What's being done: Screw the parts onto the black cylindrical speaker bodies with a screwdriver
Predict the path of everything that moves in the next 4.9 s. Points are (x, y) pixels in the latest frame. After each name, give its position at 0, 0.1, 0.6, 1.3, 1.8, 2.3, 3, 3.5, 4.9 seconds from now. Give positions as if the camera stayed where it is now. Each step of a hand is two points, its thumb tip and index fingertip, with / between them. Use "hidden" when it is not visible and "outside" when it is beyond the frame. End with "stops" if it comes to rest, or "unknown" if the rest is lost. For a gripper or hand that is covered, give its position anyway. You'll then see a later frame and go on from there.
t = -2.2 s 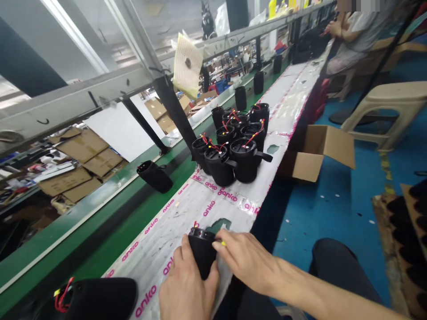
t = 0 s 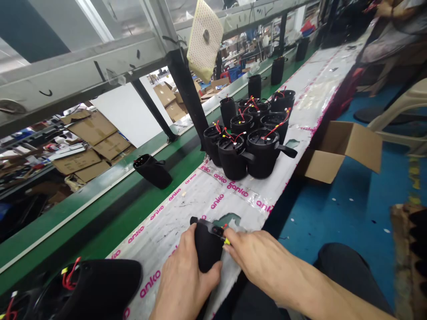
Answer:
yellow and black hand tool: (224, 239) (223, 238) (222, 231) (252, 229) (232, 238) (234, 242) (229, 239) (227, 233) (208, 255)
black cylindrical speaker body: (208, 245) (208, 245) (205, 244) (204, 250) (211, 246) (214, 247) (205, 259) (211, 248) (185, 252)
left hand: (210, 258)/(197, 226) (211, 257)/(197, 226) (210, 255)/(196, 224) (213, 250)/(196, 220) (216, 255)/(200, 222) (220, 252)/(201, 222) (216, 248)/(198, 217) (222, 245)/(199, 217) (196, 253)/(154, 229)
right hand: (229, 248)/(227, 240) (227, 244)/(228, 243) (230, 242)/(227, 238) (246, 237)/(239, 232) (235, 248)/(236, 242) (243, 257)/(234, 237) (236, 246)/(235, 242) (248, 254)/(231, 232) (211, 261)/(209, 259)

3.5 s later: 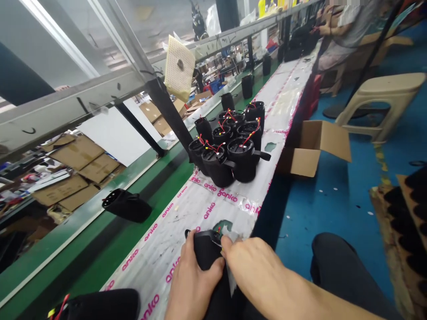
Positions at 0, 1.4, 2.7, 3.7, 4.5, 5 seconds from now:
yellow and black hand tool: (221, 241) (202, 267) (148, 237) (187, 211) (235, 242) (230, 244)
black cylindrical speaker body: (209, 260) (182, 267) (145, 312) (130, 305) stops
black cylindrical speaker body: (127, 205) (127, 205) (127, 205) (197, 224) (211, 248) (211, 251)
left hand: (216, 254)/(193, 229) (191, 266)/(148, 249) (143, 308)/outside (193, 263)/(155, 247) (213, 273)/(197, 230) (214, 271)/(198, 230)
right hand: (243, 259)/(225, 240) (206, 272)/(204, 270) (139, 250)/(150, 250) (176, 232)/(181, 223) (235, 248)/(236, 248) (232, 248)/(236, 249)

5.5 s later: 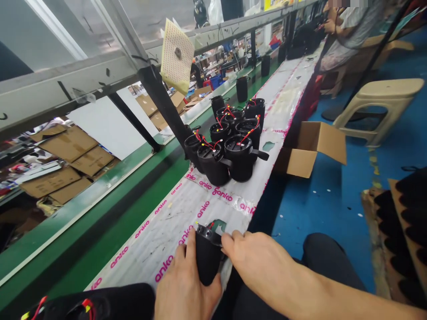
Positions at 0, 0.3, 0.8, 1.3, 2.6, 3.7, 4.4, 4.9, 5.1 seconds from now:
left hand: (204, 268)/(192, 229) (205, 267)/(191, 229) (208, 263)/(190, 231) (211, 260)/(190, 232) (212, 262)/(189, 235) (214, 265)/(190, 238) (214, 271)/(189, 238) (218, 268)/(191, 239) (218, 269)/(193, 240)
right hand: (244, 255)/(229, 249) (235, 251)/(226, 243) (221, 248)/(226, 251) (223, 251)/(227, 253) (225, 245)/(226, 242) stops

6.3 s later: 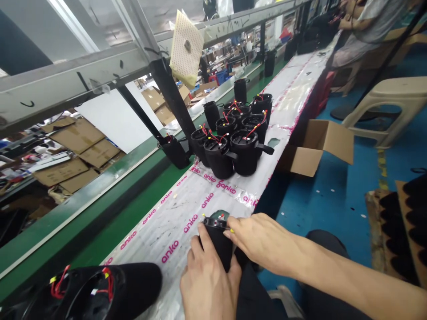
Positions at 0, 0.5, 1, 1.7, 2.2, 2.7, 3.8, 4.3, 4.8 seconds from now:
yellow and black hand tool: (230, 229) (227, 230) (227, 227) (225, 230) (225, 230) (223, 230) (244, 210) (232, 225) (232, 229)
black cylindrical speaker body: (219, 243) (220, 243) (216, 245) (210, 240) (210, 240) (209, 240) (209, 237) (217, 240) (217, 239)
left hand: (223, 252)/(199, 227) (224, 252)/(201, 226) (221, 254)/(197, 225) (212, 250)/(195, 220) (212, 249)/(194, 220) (210, 248)/(194, 220) (212, 251)/(193, 220) (219, 249)/(198, 223) (220, 248)/(198, 222)
right hand: (228, 233)/(234, 235) (228, 233)/(234, 234) (228, 230)/(234, 233) (222, 233)/(227, 234) (225, 237)/(226, 230) (225, 237)/(221, 226) (235, 211)/(235, 223) (234, 233)/(238, 236) (233, 236)/(237, 237)

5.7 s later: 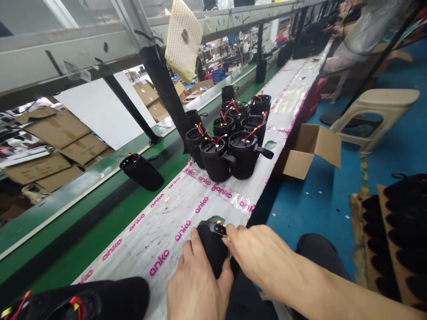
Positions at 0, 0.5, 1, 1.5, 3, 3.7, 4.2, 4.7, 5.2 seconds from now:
yellow and black hand tool: (223, 232) (221, 229) (247, 215) (223, 236) (222, 235) (150, 197) (103, 196) (200, 186) (232, 240)
black cylindrical speaker body: (213, 246) (210, 243) (209, 245) (197, 240) (203, 239) (127, 248) (123, 247) stops
black cylindrical speaker body: (141, 172) (141, 172) (141, 172) (141, 172) (141, 172) (141, 172) (84, 215) (162, 241) (203, 266)
left hand: (217, 258)/(193, 231) (214, 253)/(192, 229) (214, 260)/(193, 224) (201, 246)/(182, 217) (210, 248)/(187, 219) (145, 246)/(81, 273) (159, 245)/(140, 237) unknown
right hand: (231, 240)/(231, 243) (227, 238)/(231, 240) (244, 218)/(241, 234) (227, 245)/(224, 247) (223, 239)/(220, 245) (138, 208)/(149, 208) (102, 205)/(103, 196) (188, 201)/(195, 200) (230, 246)/(225, 242)

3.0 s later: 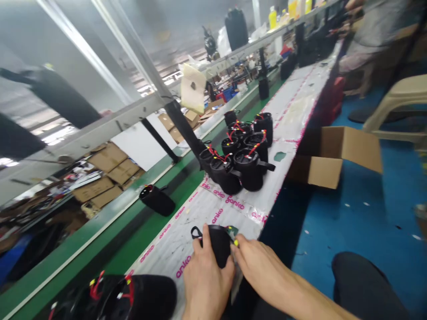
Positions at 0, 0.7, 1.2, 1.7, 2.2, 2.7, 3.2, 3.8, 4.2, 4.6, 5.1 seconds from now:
yellow and black hand tool: (234, 241) (175, 207) (142, 208) (209, 197) (241, 244) (237, 255) (236, 256) (237, 249) (234, 252) (231, 251) (231, 244)
black cylindrical speaker body: (218, 245) (160, 247) stops
black cylindrical speaker body: (157, 200) (157, 200) (155, 213) (211, 220) (224, 252) (224, 257) (227, 257) (221, 256) (224, 256) (225, 257) (223, 254)
left hand: (224, 252)/(204, 227) (172, 247)/(135, 258) (183, 249)/(169, 239) unknown
right hand: (234, 244)/(234, 251) (167, 215)/(174, 216) (142, 215)/(142, 208) (201, 208)/(206, 208) (238, 248)/(235, 246) (238, 260)/(240, 263) (241, 259)/(242, 260) (235, 252)/(238, 254) (233, 254)/(236, 258) (234, 254)/(237, 255) (243, 258)/(242, 257)

